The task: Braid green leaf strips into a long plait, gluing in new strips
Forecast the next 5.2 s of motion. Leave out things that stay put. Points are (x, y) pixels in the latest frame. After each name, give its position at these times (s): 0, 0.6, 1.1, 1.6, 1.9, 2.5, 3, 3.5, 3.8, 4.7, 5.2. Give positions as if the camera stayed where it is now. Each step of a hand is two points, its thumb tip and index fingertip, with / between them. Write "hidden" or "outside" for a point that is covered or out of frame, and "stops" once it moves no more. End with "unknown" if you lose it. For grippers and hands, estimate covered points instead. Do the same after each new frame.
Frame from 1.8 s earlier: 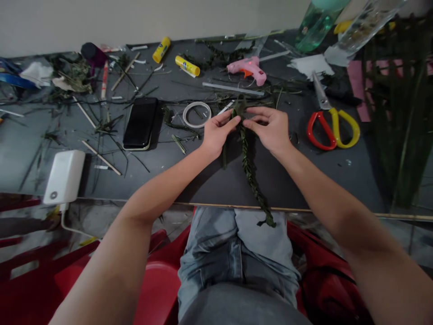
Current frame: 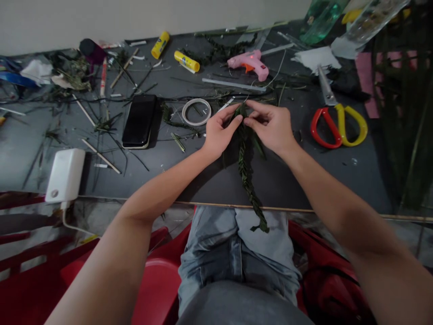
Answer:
braided green leaf plait: (245, 172) (245, 173) (245, 171) (246, 172) (247, 170) (248, 173) (247, 172) (247, 174) (246, 172) (246, 150) (240, 128)
left hand: (241, 118)/(243, 104) (249, 122)/(251, 109) (244, 115)/(245, 106) (239, 110)/(239, 108) (242, 112)/(244, 107) (242, 115)/(241, 108) (240, 113)/(241, 110) (244, 118)/(242, 113) (243, 116)/(240, 112) (249, 126)/(245, 114) (236, 106)/(232, 103)
right hand: (241, 119)/(241, 104) (243, 112)/(245, 113) (240, 121)/(246, 122) (241, 123)/(246, 126) (236, 122)/(241, 122) (242, 120)/(245, 125) (241, 124)/(246, 129) (238, 125)/(248, 129) (237, 127)/(248, 131) (255, 98)/(257, 99) (230, 133)/(237, 129)

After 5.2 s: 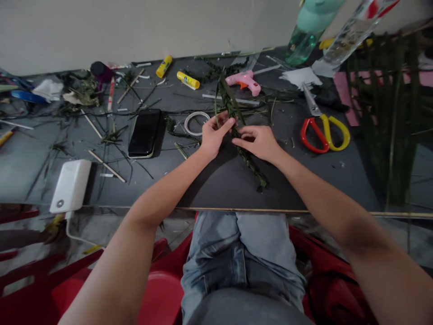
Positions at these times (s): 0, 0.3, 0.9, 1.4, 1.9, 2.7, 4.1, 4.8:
braided green leaf plait: (238, 137) (251, 123) (266, 109) (249, 118) (196, 129) (199, 138) (200, 129) (202, 127)
red and yellow handled scissors: (319, 119) (319, 119) (319, 119) (319, 119) (319, 119) (319, 120) hidden (297, 167)
left hand: (234, 118)/(231, 116) (235, 118)/(242, 116) (254, 165)/(256, 157) (264, 160)/(258, 156) (250, 134)/(242, 131) (248, 132)/(241, 129) (248, 131)/(241, 136) (250, 132)/(243, 136)
right hand: (230, 142)/(235, 138) (242, 121)/(245, 122) (268, 101)/(261, 107) (247, 105)/(237, 116) (250, 140)/(248, 136) (314, 134)/(335, 116) unknown

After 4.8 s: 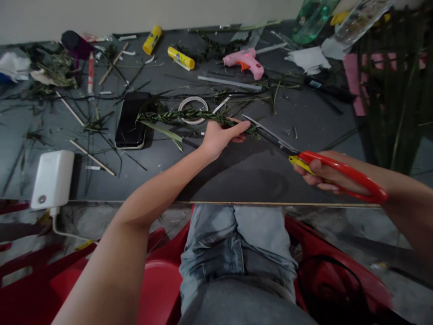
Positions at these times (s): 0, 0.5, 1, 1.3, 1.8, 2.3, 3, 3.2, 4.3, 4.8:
braided green leaf plait: (198, 115) (200, 112) (201, 121) (206, 128) (195, 122) (190, 117) (247, 124) (240, 147) (246, 158) (239, 158)
red and yellow handled scissors: (303, 160) (318, 154) (334, 114) (316, 124) (294, 139) (252, 139) (356, 41) (309, 30) (270, 146) (277, 141)
left hand: (251, 120)/(243, 126) (256, 125)/(247, 130) (257, 132)/(251, 125) (255, 137)/(254, 124) (243, 102)/(233, 109) (229, 92)/(232, 102) (285, 172)/(299, 172) unknown
right hand: (293, 165)/(306, 175) (316, 153)/(329, 170) (356, 106)/(317, 136) (271, 140)/(290, 134) (288, 144)/(271, 149) (231, 133)/(234, 143) (289, 88)/(308, 71) (279, 87)/(291, 72) (277, 157)/(263, 164) (290, 156)/(263, 157)

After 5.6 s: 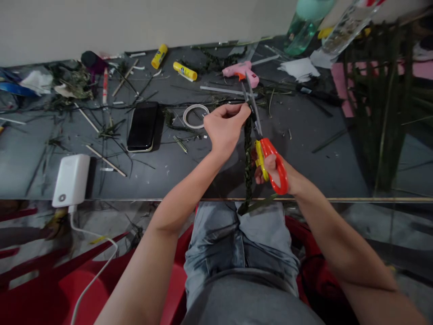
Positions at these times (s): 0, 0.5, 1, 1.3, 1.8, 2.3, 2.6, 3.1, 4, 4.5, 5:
braided green leaf plait: (248, 161) (249, 160) (248, 159) (249, 159) (226, 119) (239, 120) (246, 120) (243, 138) (239, 135) (241, 136) (244, 137)
red and yellow handled scissors: (262, 144) (261, 143) (261, 144) (266, 143) (296, 120) stops
left hand: (246, 104)/(247, 108) (246, 104)/(247, 107) (246, 105)/(250, 108) (248, 102)/(249, 107) outside/(222, 28) (258, 93)/(248, 82) (253, 182)/(256, 185) (239, 110)/(239, 120) (238, 117)/(239, 110) (245, 128)/(245, 109) (246, 132)/(243, 111)
right hand: (266, 154)/(255, 163) (263, 150)/(253, 160) (256, 145)/(248, 161) (264, 144)/(255, 158) (281, 127)/(301, 138) (264, 103)/(256, 122) (242, 115)/(243, 125) (233, 143)/(245, 146) (234, 125)/(242, 125) (239, 117)/(246, 120) (242, 115)/(246, 125)

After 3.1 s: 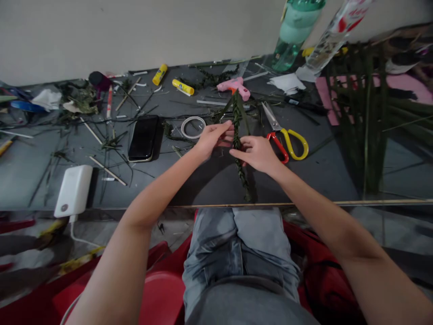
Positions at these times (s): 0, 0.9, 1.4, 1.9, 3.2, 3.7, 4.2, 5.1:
braided green leaf plait: (237, 146) (233, 144) (235, 145) (238, 145) (242, 159) stops
left hand: (233, 121)/(233, 131) (231, 128)/(233, 121) (238, 137)/(238, 120) (240, 141)/(237, 122) (246, 152)/(244, 139) stops
right hand: (228, 152)/(240, 154) (228, 136)/(236, 135) (232, 128)/(240, 130) (234, 126)/(240, 134) (239, 128)/(242, 126) (241, 129)/(245, 126) (246, 132)/(245, 130) (244, 131)/(245, 130)

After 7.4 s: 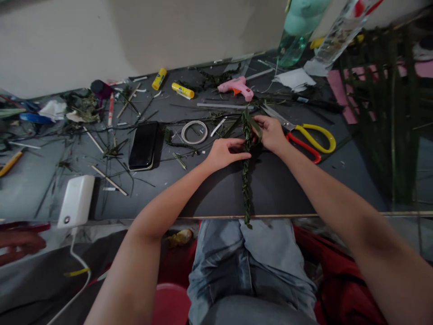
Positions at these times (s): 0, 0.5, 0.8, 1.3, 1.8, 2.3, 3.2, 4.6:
braided green leaf plait: (246, 167) (249, 170) (249, 171) (248, 172) (248, 175) (248, 177) (249, 179) (251, 180)
left hand: (251, 156)/(248, 143) (253, 154)/(247, 151) (226, 124)/(230, 133) (240, 111)/(238, 105) (243, 122)/(244, 121) (245, 127)/(245, 124) (244, 127)/(244, 127) (246, 132)/(244, 127)
right hand: (245, 121)/(246, 127) (244, 125)/(246, 122) (242, 127)/(246, 124) (243, 130)/(246, 125) stops

